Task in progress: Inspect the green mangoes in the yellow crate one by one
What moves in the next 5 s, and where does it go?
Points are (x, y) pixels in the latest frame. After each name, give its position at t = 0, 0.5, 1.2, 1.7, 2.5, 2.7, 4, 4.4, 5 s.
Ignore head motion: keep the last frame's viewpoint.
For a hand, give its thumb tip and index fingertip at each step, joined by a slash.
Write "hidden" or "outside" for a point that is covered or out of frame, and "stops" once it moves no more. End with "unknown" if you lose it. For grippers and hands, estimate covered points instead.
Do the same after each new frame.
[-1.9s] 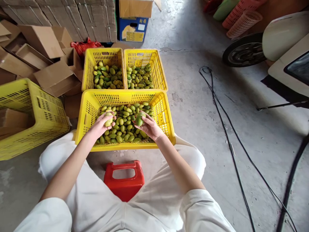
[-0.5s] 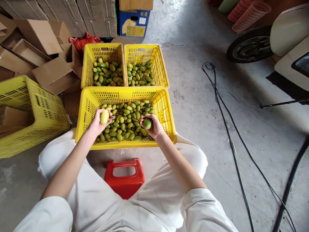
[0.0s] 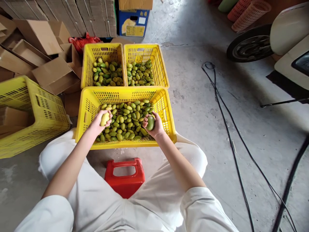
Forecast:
pale yellow mango: (105, 119) (110, 120) (113, 119) (113, 119) (113, 119) (112, 118) (111, 111) (113, 112) (107, 116)
large dark green mango: (150, 122) (142, 117) (145, 118) (144, 116) (148, 117) (144, 116) (146, 117) (149, 113) (159, 117)
left hand: (111, 110)/(108, 113) (113, 115)/(115, 113) (118, 116)/(117, 112) (117, 116)/(116, 112) (117, 116)/(116, 113) (112, 112)/(115, 110) (111, 107)/(110, 107) stops
right hand: (150, 106)/(148, 116) (144, 113)/(144, 110) (147, 113)/(143, 109) (143, 111)/(144, 112) (146, 109)/(149, 110) (146, 112)/(144, 109) (145, 111)/(146, 109) (148, 108)/(151, 109) (160, 103)/(156, 114)

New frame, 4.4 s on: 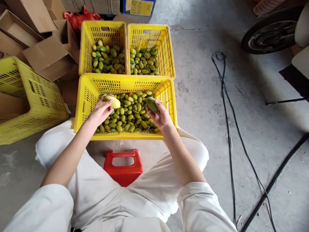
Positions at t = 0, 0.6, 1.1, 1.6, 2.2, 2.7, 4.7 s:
pale yellow mango: (113, 102) (107, 106) (111, 104) (111, 103) (112, 104) (110, 108) (114, 108)
large dark green mango: (152, 104) (163, 109) (167, 111) (160, 103) (162, 103) (158, 109) (104, 57)
left hand: (115, 99)/(111, 98) (112, 98)/(109, 99) (112, 97)/(116, 98) (114, 93)/(114, 97) (114, 99)/(111, 97) (121, 107)/(115, 105) (120, 107)/(118, 108)
right hand: (152, 99)/(154, 101) (166, 94)/(159, 106) (166, 98)/(167, 99) (163, 101)/(164, 99) (160, 98)/(160, 98) (153, 104)/(156, 102) (127, 73)/(125, 76)

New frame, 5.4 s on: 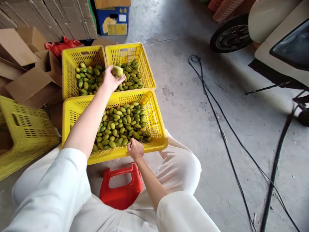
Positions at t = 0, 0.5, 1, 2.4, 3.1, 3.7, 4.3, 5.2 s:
light green mango: hidden hidden (115, 117) (113, 147) (105, 145) (103, 141) (105, 139) (98, 141)
small dark green mango: hidden hidden hidden (124, 123) (128, 135) stops
left hand: (116, 65)/(117, 66) (120, 117)/(120, 114) (116, 120)/(115, 116) (115, 145)/(114, 146) (111, 148)/(111, 140) (106, 136)/(106, 137) (111, 138)/(106, 135) (107, 142)/(104, 138)
right hand: (130, 143)/(129, 144) (128, 144)/(128, 146) (126, 144)/(126, 146) (120, 125)/(122, 121) (125, 137)/(130, 130) (123, 127)/(124, 133) (121, 137)/(128, 132) (122, 139)/(128, 130)

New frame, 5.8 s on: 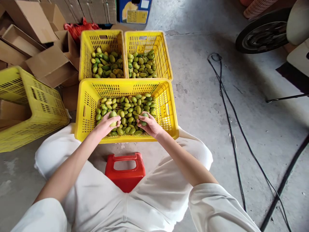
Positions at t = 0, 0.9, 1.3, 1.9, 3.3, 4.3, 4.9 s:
light green mango: (113, 119) (112, 117) (116, 119) (110, 118) (113, 111) (108, 117) (112, 117)
left hand: (122, 117)/(115, 115) (124, 120)/(116, 117) (121, 113)/(118, 114) (119, 111)/(112, 112) (113, 107)/(112, 105) (117, 109)/(109, 112) (111, 104)/(112, 110)
right hand: (138, 118)/(143, 113) (136, 123)/(141, 116) (140, 112)/(142, 115) (136, 117)/(143, 116) (141, 109)/(144, 112) (145, 110)/(148, 112) (144, 106)/(144, 109)

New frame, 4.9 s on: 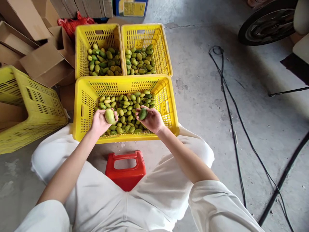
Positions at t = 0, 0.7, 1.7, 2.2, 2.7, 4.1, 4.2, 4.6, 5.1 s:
light green mango: (110, 117) (106, 116) (113, 120) (116, 122) (115, 116) (117, 115) (116, 115) (117, 114) (111, 118)
left hand: (108, 103)/(110, 110) (110, 105)/(109, 109) (117, 112)/(118, 115) (118, 114)/(121, 117) (118, 107)/(115, 111) (121, 111)/(116, 111) (120, 112)/(115, 111) (122, 111)/(113, 113) (117, 110)/(114, 114)
right hand: (142, 105)/(143, 107) (148, 100)/(146, 106) (139, 109)/(143, 107) (139, 108)/(144, 110) (138, 109)/(144, 109) (139, 108)/(141, 108) (139, 109)/(141, 108) (136, 108)/(138, 112) (139, 106)/(143, 112)

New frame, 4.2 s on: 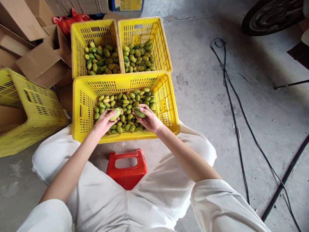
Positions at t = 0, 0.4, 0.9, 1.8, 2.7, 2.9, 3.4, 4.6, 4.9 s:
light green mango: (115, 115) (116, 113) (110, 119) (112, 116) (112, 115) (110, 117) (114, 115) (106, 115) (108, 115)
left hand: (119, 111)/(113, 111) (120, 111)/(111, 113) (115, 110)/(112, 114) (121, 116)/(115, 111) (113, 104)/(112, 111) (112, 106)/(110, 111) (113, 106)/(114, 108) (117, 108)/(109, 110) (112, 105)/(110, 109)
right hand: (137, 108)/(140, 107) (135, 108)/(137, 111) (137, 105)/(142, 111) (134, 112)/(135, 110) (141, 104)/(143, 110) (137, 109)/(141, 109) (137, 108)/(142, 110) (136, 109)/(140, 110) (133, 114)/(138, 111)

